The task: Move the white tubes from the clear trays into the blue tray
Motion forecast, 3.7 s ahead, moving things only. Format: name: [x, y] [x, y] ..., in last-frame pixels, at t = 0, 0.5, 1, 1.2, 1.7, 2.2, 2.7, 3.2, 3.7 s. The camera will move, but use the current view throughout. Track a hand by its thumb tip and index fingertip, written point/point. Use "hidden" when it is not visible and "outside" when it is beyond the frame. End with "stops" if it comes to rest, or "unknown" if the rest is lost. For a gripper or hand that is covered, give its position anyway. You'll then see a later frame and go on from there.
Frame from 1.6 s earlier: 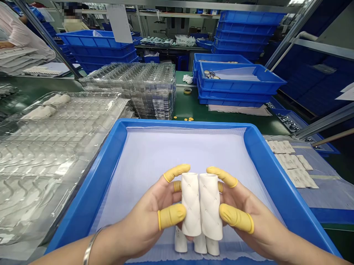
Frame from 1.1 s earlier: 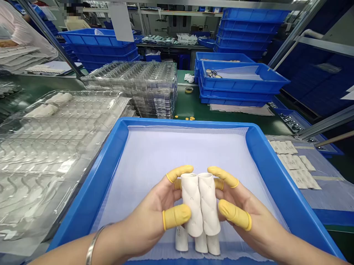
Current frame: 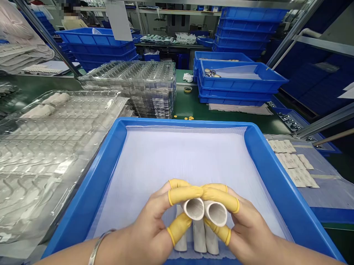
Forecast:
white quilted tube: [194, 207] [195, 214] [178, 186] [182, 180] [186, 198] [188, 204] [190, 206] stops
white quilted tube: [215, 211] [216, 217] [221, 205] [224, 200] [204, 198] [207, 207] [207, 205] [208, 209] [207, 207]
left hand: [190, 213]/[206, 195] [195, 223]/[211, 205] [182, 191]/[174, 178] [182, 190]/[171, 182] [193, 212]/[185, 168] [192, 217]/[188, 171] [188, 206]/[188, 169] [191, 217]/[191, 174] [189, 212]/[190, 173]
right hand: [213, 214]/[200, 196] [213, 217]/[198, 205] [225, 212]/[227, 199] [230, 211]/[240, 198] [212, 208]/[206, 179] [218, 213]/[208, 172] [218, 208]/[207, 170] [219, 219]/[208, 176] [218, 209]/[206, 175]

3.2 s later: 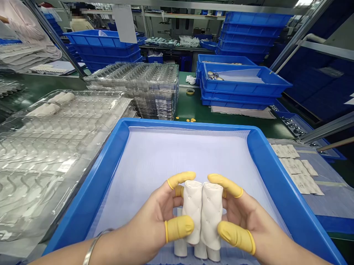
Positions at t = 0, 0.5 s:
right hand: [223, 226]/[211, 180] [222, 215]/[210, 179]

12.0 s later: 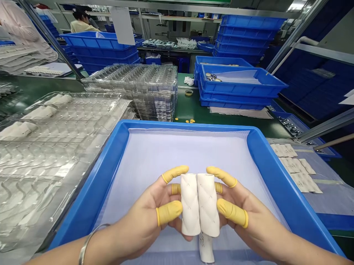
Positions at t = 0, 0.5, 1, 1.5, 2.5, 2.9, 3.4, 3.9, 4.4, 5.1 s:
white quilted tube: [190, 204] [189, 207] [192, 211] [188, 209] [194, 218] [195, 219] [183, 205] [188, 198] [190, 205] [192, 211]
white quilted tube: [208, 205] [207, 207] [207, 212] [205, 208] [217, 224] [218, 224] [222, 212] [214, 196] [208, 210] [209, 212]
left hand: [189, 199]/[191, 171] [187, 204]/[189, 171] [190, 214]/[191, 176] [189, 210]/[191, 177] [194, 226]/[209, 213] [192, 225]/[209, 209] [184, 209]/[187, 196] [194, 207]/[188, 181] [195, 223]/[187, 172] [190, 222]/[188, 173]
right hand: [218, 196]/[206, 171] [218, 206]/[207, 174] [216, 211]/[204, 177] [216, 208]/[204, 175] [211, 222]/[212, 214] [214, 220]/[213, 214] [222, 216]/[222, 207] [215, 206]/[222, 198] [217, 210]/[209, 180] [222, 215]/[208, 175]

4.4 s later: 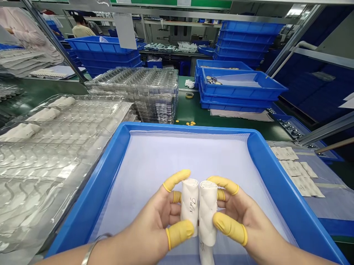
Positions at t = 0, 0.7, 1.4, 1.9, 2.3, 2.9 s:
left hand: [195, 225]/[187, 175] [190, 225]/[188, 175] [188, 219]/[186, 174] [186, 217]/[187, 177] [185, 208]/[186, 172] [188, 208]/[190, 175]
right hand: [217, 213]/[209, 183] [221, 217]/[208, 177] [218, 212]/[207, 176] [217, 209]/[208, 176] [217, 204]/[211, 177] [216, 209]/[204, 178]

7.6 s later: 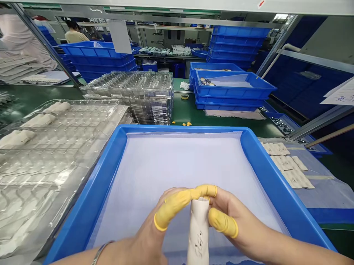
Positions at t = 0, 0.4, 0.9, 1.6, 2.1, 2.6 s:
white quilted tube: [199, 234] [197, 234] [196, 229] [192, 231] [191, 233] [190, 238]
left hand: outside/[189, 197] outside/[187, 193] [199, 261]/[191, 193] [193, 263]/[192, 196] outside/[188, 195] [192, 264]/[194, 198]
right hand: [209, 214]/[193, 203] [203, 186]/[198, 205] [198, 227]/[196, 219] [200, 242]/[180, 211] [197, 229]/[180, 214] [195, 233]/[177, 204]

